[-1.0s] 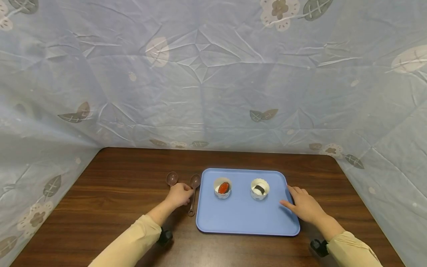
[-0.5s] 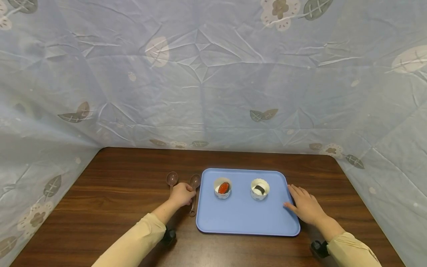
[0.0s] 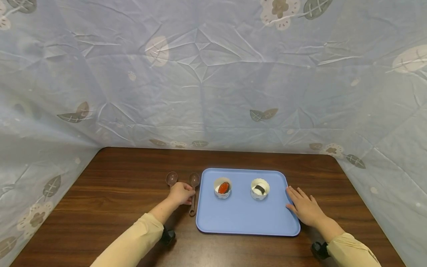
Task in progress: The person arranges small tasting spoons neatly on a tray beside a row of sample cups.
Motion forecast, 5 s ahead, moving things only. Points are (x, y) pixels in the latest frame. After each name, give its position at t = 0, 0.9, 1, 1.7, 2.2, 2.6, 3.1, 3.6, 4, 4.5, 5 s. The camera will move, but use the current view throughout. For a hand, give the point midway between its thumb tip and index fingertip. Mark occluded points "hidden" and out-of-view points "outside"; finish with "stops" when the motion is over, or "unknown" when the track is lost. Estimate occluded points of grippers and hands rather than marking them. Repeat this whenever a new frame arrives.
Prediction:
brown plastic spoon: (194, 193) (198, 186) (199, 186) (209, 182) (220, 183) (228, 184) (237, 187) (241, 189) (244, 198) (246, 203) (243, 205)
left hand: (188, 190) (193, 184) (193, 183) (203, 180) (214, 180) (222, 182) (230, 184) (234, 187) (237, 195) (239, 201) (236, 201)

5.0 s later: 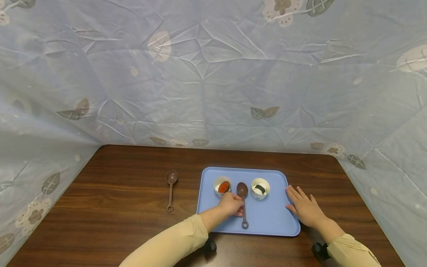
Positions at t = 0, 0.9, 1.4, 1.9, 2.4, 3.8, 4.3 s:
left hand: (236, 200) (221, 185) (193, 176) (169, 176) (162, 181) (168, 181) (171, 178)

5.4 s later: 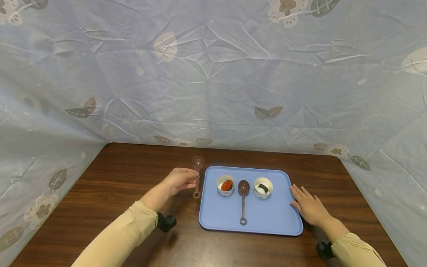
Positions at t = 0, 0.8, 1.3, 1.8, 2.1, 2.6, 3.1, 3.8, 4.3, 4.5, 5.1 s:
brown plastic spoon: (197, 176) (225, 175) (255, 183) (272, 188) (276, 190) (283, 197) (285, 205) (284, 209) stops
left hand: (192, 173) (219, 171) (248, 179) (265, 183) (269, 185) (276, 193) (277, 202) (276, 205) stops

